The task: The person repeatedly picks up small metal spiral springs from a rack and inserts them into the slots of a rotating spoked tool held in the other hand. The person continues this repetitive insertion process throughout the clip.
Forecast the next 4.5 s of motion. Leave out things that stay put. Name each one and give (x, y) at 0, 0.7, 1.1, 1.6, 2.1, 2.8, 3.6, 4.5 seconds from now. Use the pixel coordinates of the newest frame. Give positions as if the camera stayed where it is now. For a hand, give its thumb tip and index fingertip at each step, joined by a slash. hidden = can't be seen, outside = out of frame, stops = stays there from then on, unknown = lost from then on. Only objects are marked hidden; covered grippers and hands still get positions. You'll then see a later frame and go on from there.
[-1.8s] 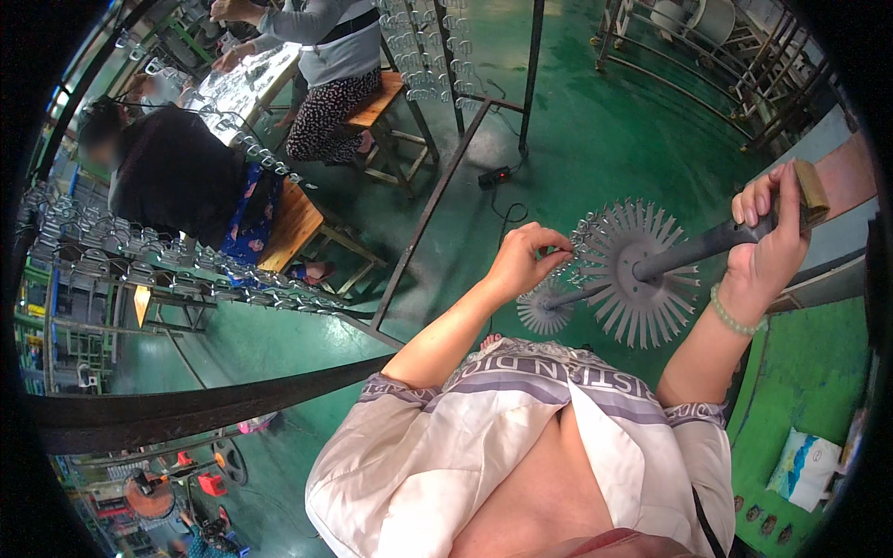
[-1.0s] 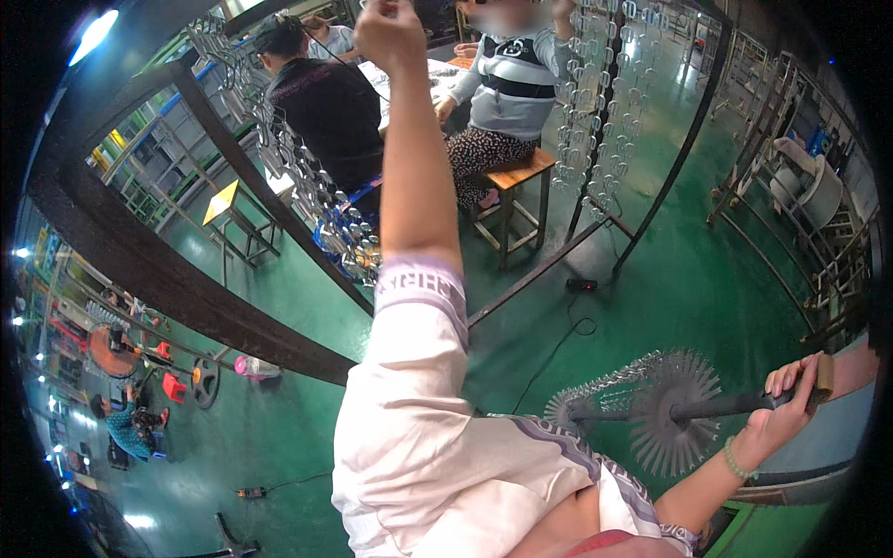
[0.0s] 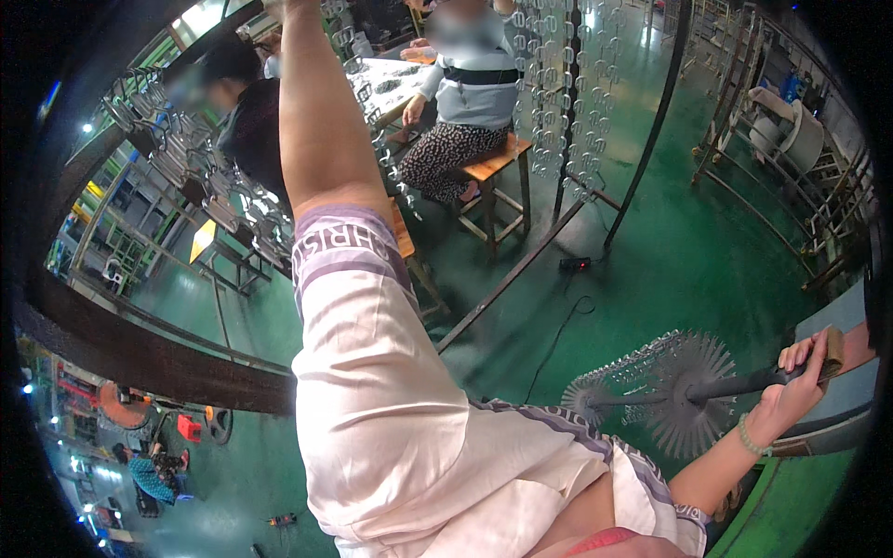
string of metal rings: (386, 165) (538, 219) (609, 345) (631, 378) (632, 372) hidden hidden hidden
string of metal rings: hidden hidden hidden hidden hidden (394, 157) (377, 133) (373, 168)
left hand: outside (516, 106)/(525, 99) (624, 325)/(629, 318) (639, 371)/(643, 362) (637, 369)/(642, 358) outside outside outside

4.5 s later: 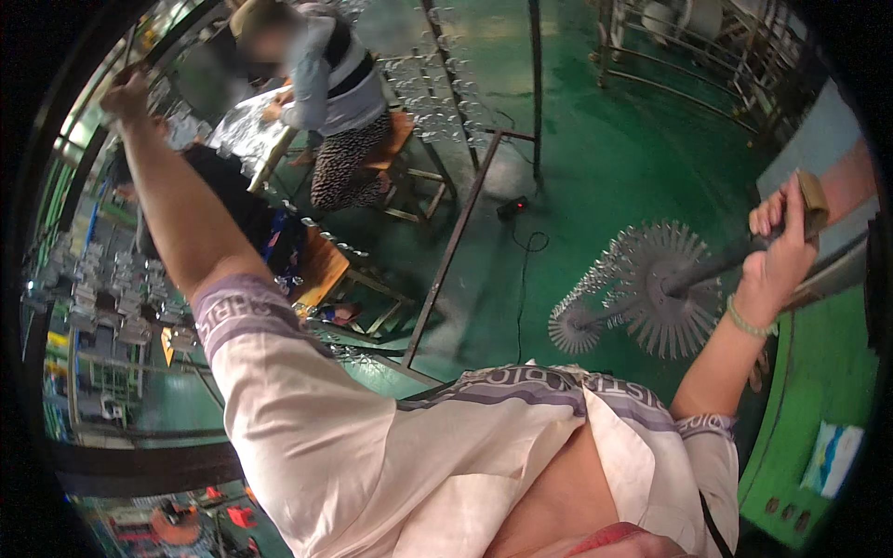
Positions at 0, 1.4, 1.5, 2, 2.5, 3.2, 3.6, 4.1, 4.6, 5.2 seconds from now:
spoked metal hanger tool: (671, 286) (681, 295) (680, 295) (675, 291) (680, 289) (711, 285) (732, 264) (722, 187) (692, 126) (646, 55)
string of metal rings: (272, 202) (300, 181) (302, 186) (402, 165) (563, 246) (630, 286) (653, 279) hidden hidden hidden
left hand: (136, 70)/(133, 71) (168, 60)/(170, 50) (175, 61)/(176, 52) (342, 82)/(343, 71) (571, 210)/(570, 205) (642, 264)/(644, 258) (663, 254)/(665, 248) (556, 253)/(554, 251) (530, 210)/(527, 211) (542, 190)/(535, 194)
right hand: (790, 180)/(783, 189) (808, 194)/(796, 200) (807, 194)/(795, 200) (804, 198)/(791, 205) (807, 199)/(792, 205) (817, 223)/(802, 226) (818, 202)/(805, 206) (785, 134)/(777, 139) (741, 83)/(736, 85) (674, 18)/(671, 21)

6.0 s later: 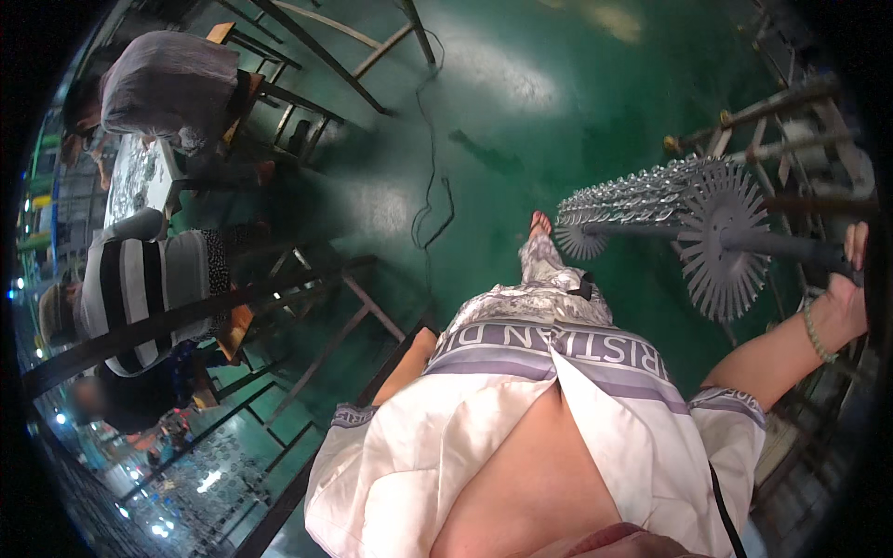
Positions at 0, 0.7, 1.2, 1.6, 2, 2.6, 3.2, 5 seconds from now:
spoked metal hanger tool: (711, 209) outside outside hidden hidden outside outside outside
left hand: (449, 339)/(443, 336) (445, 126)/(442, 129) (464, 21)/(460, 25) (460, 23)/(456, 28) outside unknown

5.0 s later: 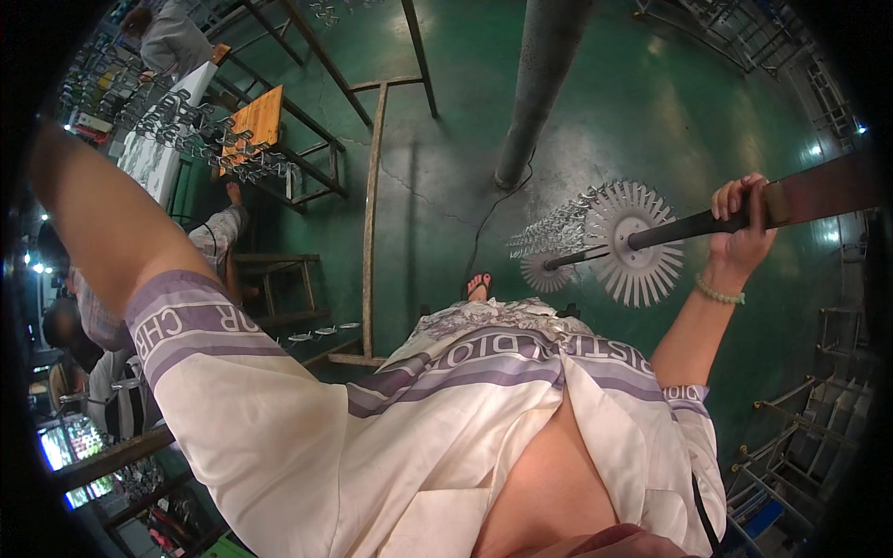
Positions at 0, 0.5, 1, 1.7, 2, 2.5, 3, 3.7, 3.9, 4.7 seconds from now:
spoked metal hanger tool: (635, 241) (626, 242) (618, 246) (616, 244) (614, 233) (608, 234) (607, 230) (590, 238) (591, 248) (571, 189)
right hand: (756, 184)/(748, 180) (731, 202)/(719, 196) (707, 195)/(698, 187) (692, 199)/(683, 195) (678, 194)/(670, 190) (669, 209)/(655, 203) (657, 218)/(647, 213) (659, 236)/(637, 211) (664, 233)/(640, 206) (645, 248)/(652, 211)

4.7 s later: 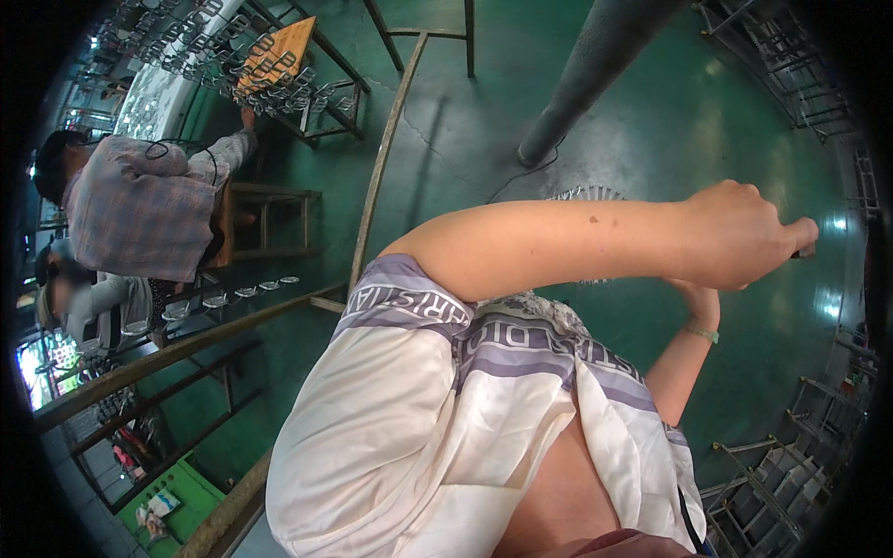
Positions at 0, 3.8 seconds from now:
spoked metal hanger tool: (593, 195) (623, 229)
left hand: (750, 264)/(782, 243) outside
right hand: (650, 273)/(668, 238) (818, 250)/(790, 190)

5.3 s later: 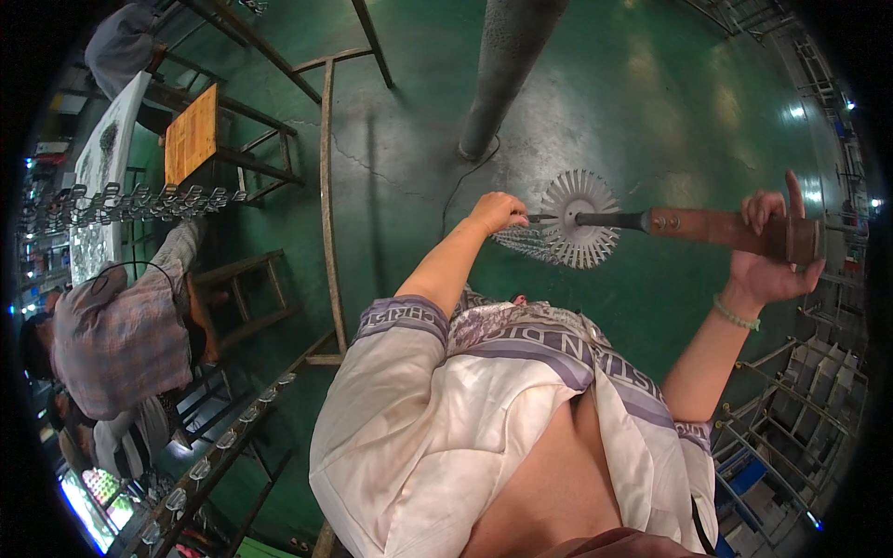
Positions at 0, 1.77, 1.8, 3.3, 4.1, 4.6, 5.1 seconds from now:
spoked metal hanger tool: (580, 219) (586, 255) (584, 257) (592, 242) (577, 222) stops
string of metal rings: hidden hidden hidden (199, 137) (516, 235) stops
right hand: (824, 262)/(779, 170) (808, 243)/(778, 175) (807, 240)/(777, 173) (816, 243)/(778, 165) (823, 275)/(771, 165) (822, 287)/(774, 175) (822, 286)/(773, 173)

